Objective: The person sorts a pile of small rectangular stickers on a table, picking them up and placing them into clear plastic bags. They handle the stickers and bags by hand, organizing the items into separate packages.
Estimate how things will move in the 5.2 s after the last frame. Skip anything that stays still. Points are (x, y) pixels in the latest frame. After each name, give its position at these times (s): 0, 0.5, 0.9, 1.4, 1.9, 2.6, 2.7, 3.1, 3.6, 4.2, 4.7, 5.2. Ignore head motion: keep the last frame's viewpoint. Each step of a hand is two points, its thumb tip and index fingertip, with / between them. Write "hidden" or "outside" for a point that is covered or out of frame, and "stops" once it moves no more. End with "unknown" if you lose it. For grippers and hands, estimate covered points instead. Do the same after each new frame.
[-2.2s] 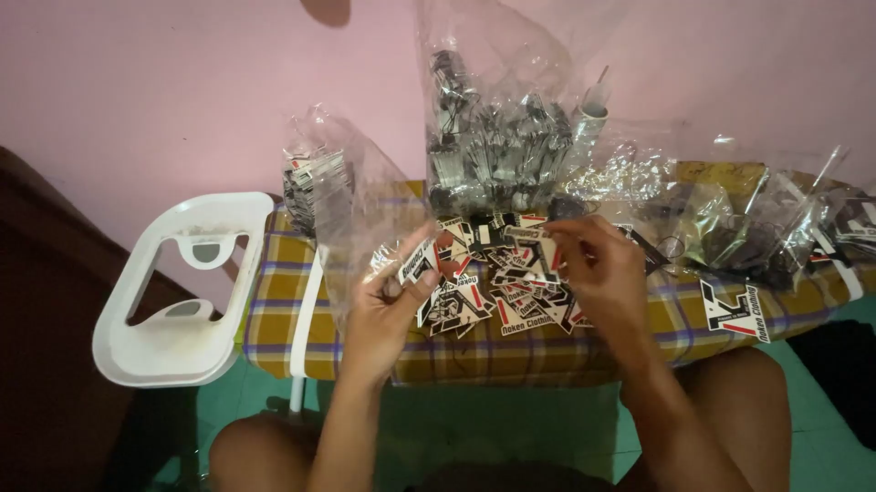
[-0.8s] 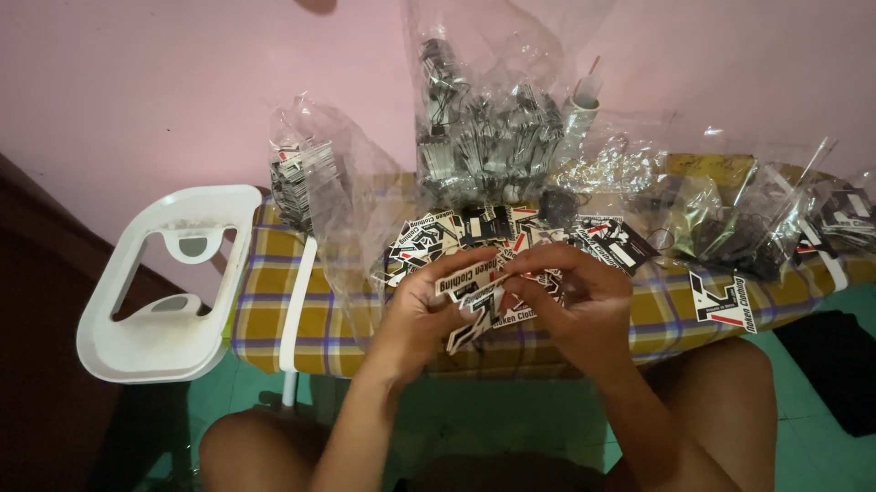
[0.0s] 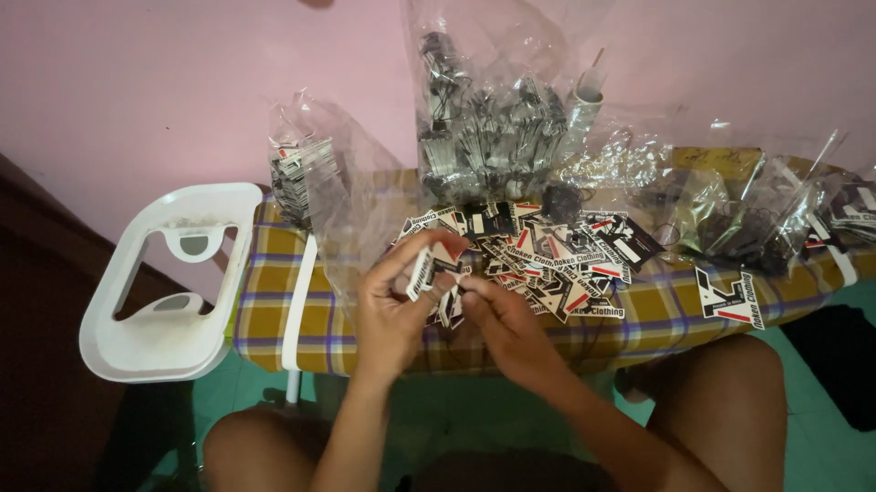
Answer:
stack of logo stickers: (435, 277) (399, 263) (391, 271) (396, 272) (426, 280) (505, 320) (495, 315) (469, 292) (482, 303) (464, 281) (402, 256) (396, 258)
K logo sticker: hidden hidden hidden (467, 271) (567, 245) (564, 273) (576, 263) (549, 303) (506, 296) hidden hidden hidden
left hand: (455, 278)/(438, 229) (411, 262)/(396, 216) (407, 274)/(394, 228) (411, 279)/(394, 225) (449, 289)/(435, 236) (520, 330)/(535, 285) (509, 321)/(520, 281) (482, 299)/(485, 247) (503, 330)/(508, 266) (486, 290)/(474, 238) (421, 257)/(401, 209) (411, 263)/(395, 212)
right hand: (467, 294)/(444, 306) (471, 290)/(467, 244) (454, 308)/(458, 273) (486, 273)/(480, 238) (579, 237)/(574, 226) (586, 261)/(562, 248) (594, 250)/(574, 240) (578, 280)/(553, 264) (513, 294)/(516, 270) (480, 314)/(479, 255) (497, 291)/(484, 272) (474, 333)/(463, 296)

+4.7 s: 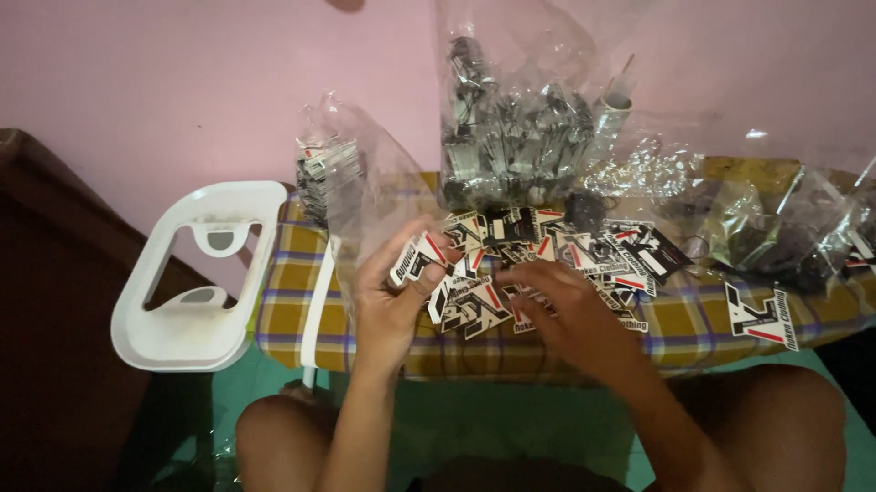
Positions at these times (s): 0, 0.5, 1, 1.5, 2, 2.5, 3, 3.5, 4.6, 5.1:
stack of logo stickers: (420, 262) (413, 265) (412, 268) (447, 282) (475, 288) (454, 290) (419, 280) (425, 282) (430, 275) (482, 309)
K logo sticker: hidden (484, 316) (494, 301) (517, 289) (482, 277) hidden hidden hidden hidden hidden
K logo sticker: hidden hidden hidden hidden hidden hidden hidden (464, 318) (516, 292) (493, 310)
left hand: (439, 264)/(420, 215) (429, 270)/(415, 218) (428, 274)/(411, 221) (465, 285)/(461, 230) (500, 297)/(492, 231) (480, 297)/(477, 249) (440, 285)/(426, 222) (448, 287)/(430, 227) (457, 280)/(444, 223) (501, 315)/(500, 250)
right hand: (515, 300)/(501, 280) (489, 342)/(479, 304) (501, 337)/(500, 299) (538, 325)/(542, 280) (495, 346)/(492, 293) (501, 307)/(480, 326) (482, 303)/(474, 290) (475, 352)/(460, 301) (519, 333)/(521, 268) (500, 359)/(507, 286)

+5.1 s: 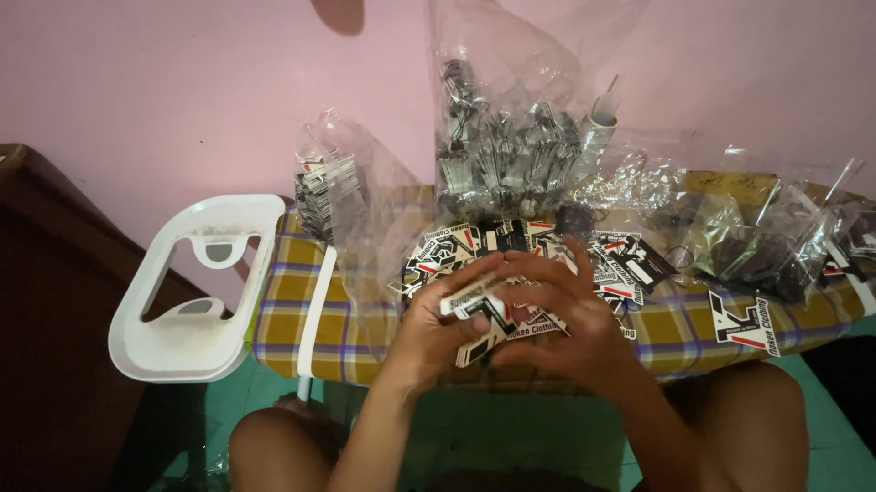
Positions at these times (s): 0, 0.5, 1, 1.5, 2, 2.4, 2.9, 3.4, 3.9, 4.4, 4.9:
stack of logo stickers: (475, 317) (459, 296) (454, 303) (472, 325) (409, 356) (439, 314) (418, 298) (483, 321) (465, 303) (455, 299) (454, 302)
K logo sticker: hidden hidden hidden hidden hidden hidden (499, 268) (498, 322) (471, 297) (461, 290) hidden
left hand: (494, 323)/(493, 260) (470, 301)/(471, 256) (476, 311)/(471, 258) (499, 325)/(503, 289) (450, 361)/(439, 318) (431, 330)/(455, 267) (429, 299)/(419, 242) (500, 334)/(503, 269) (480, 300)/(482, 246) (464, 288)/(463, 245) (472, 298)/(473, 245)
right hand: (492, 366)/(499, 295) (491, 314)/(486, 305) (484, 362)/(484, 286) (496, 327)/(488, 331) (500, 315)/(483, 329) (459, 352)/(450, 298) (520, 307)/(525, 277) (519, 354)/(525, 329) (522, 308)/(525, 295) (502, 320)/(505, 313) (509, 311)/(503, 298)

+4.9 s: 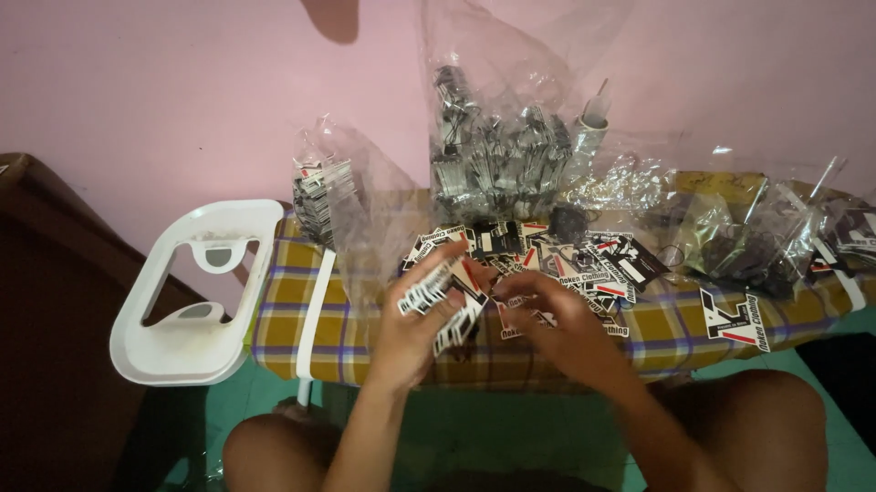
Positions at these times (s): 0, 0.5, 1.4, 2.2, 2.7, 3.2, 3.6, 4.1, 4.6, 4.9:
stack of logo stickers: (446, 301) (492, 341) (486, 318) (394, 281) (417, 273) (368, 230) (364, 222) (340, 219) (385, 272) (448, 270)
clear plastic bag of stacked stickers: (342, 206) (342, 206) (342, 206) (342, 224) (357, 230) (366, 222) (373, 216) (383, 229) (399, 253) (412, 252)
left hand: (463, 297)/(464, 246) (514, 340)/(514, 312) (430, 354)/(362, 342) (401, 308)/(393, 321) (458, 311)/(441, 328) (430, 282)/(409, 264) (320, 129)/(337, 168) (274, 154)/(316, 181) (309, 185)/(325, 205) (336, 201)/(334, 196)
right hand: (502, 310)/(496, 298) (505, 321)/(472, 316) (507, 321)/(499, 313) (419, 313)/(415, 292) (453, 307)/(453, 315) (385, 242)/(379, 203) (365, 227)/(408, 164) (357, 235)/(342, 178) (403, 299)/(382, 260) (473, 309)/(471, 274)

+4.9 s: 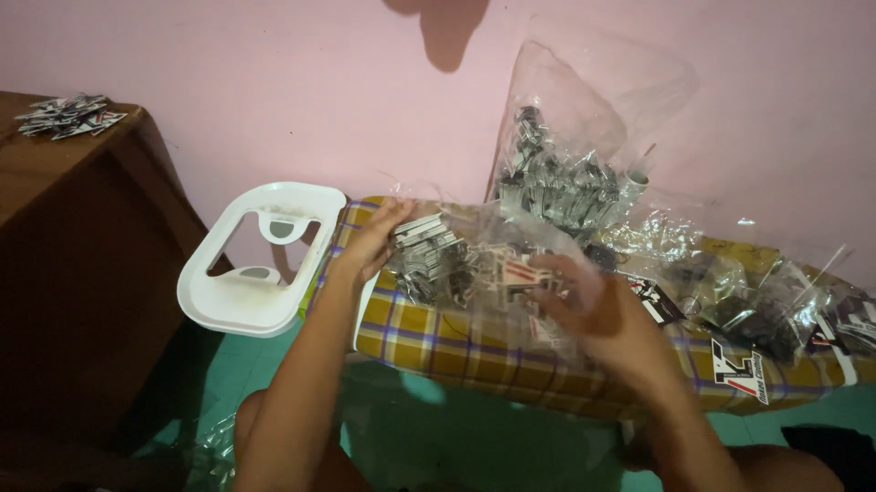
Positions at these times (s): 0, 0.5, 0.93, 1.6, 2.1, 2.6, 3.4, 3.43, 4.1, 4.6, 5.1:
stack of logo stickers: (517, 276) (525, 284) (510, 270) (508, 228) (540, 261) (473, 254) (433, 237) (434, 237) (418, 234) (416, 243) hidden
clear plastic bag of stacked stickers: (460, 262) (462, 267) (458, 271) (457, 266) (451, 266) (442, 262) (446, 256) stops
left hand: (406, 204)/(398, 201) (395, 206)/(408, 207) (379, 215)/(393, 204) (375, 223)/(389, 214) (385, 219)/(391, 209) (374, 216)/(395, 193) (388, 220)/(395, 184) (388, 220)/(394, 185) (427, 250)/(401, 187) (439, 287)/(401, 197) (423, 275)/(396, 220)
right hand: (535, 312)/(535, 284) (563, 303)/(554, 252) (509, 274)/(500, 250) (529, 224)/(529, 218) (553, 262)/(573, 275) (486, 263)/(484, 237) (454, 224)/(457, 237) (453, 224)/(458, 234) (444, 218)/(448, 227) (428, 231)/(438, 244) (469, 244)/(466, 247)

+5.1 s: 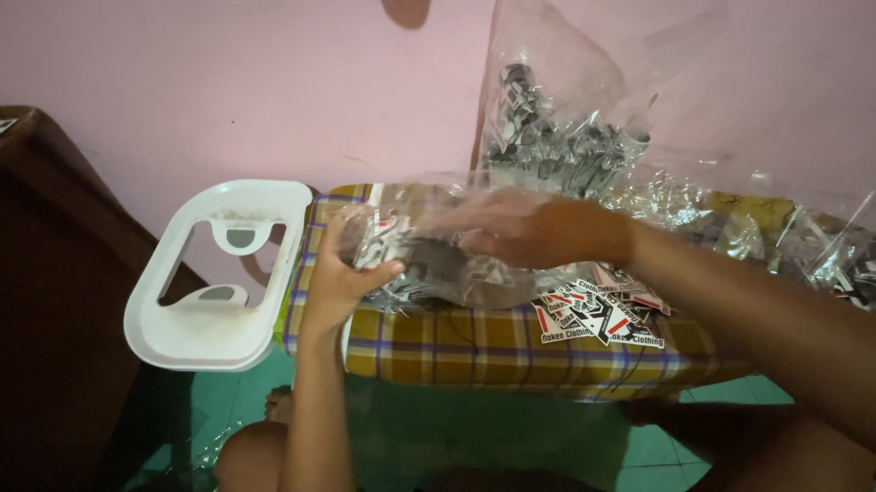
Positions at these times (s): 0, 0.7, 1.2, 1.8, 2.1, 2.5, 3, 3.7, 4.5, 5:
clear plastic bag of stacked stickers: (431, 253) (430, 253) (427, 255) (428, 259) (424, 257) (432, 255) (421, 261) (416, 260) (383, 217) (400, 228)
left hand: (408, 279)/(366, 215) (344, 252)/(337, 213) (325, 218)/(321, 218) (333, 217)/(334, 216) (331, 216)/(328, 206) (373, 242)/(363, 211) (366, 244)/(366, 239) (341, 224)/(354, 235) (316, 133)/(332, 147) (347, 150)/(362, 160)
right hand: (458, 243)/(454, 243) (541, 212)/(538, 214) (700, 165)/(653, 147) (590, 164)/(575, 130) (681, 198)/(605, 96) (533, 226)/(571, 148) (456, 323)/(495, 254) (438, 325)/(477, 259) (391, 315)/(417, 292) (590, 276)/(552, 265)

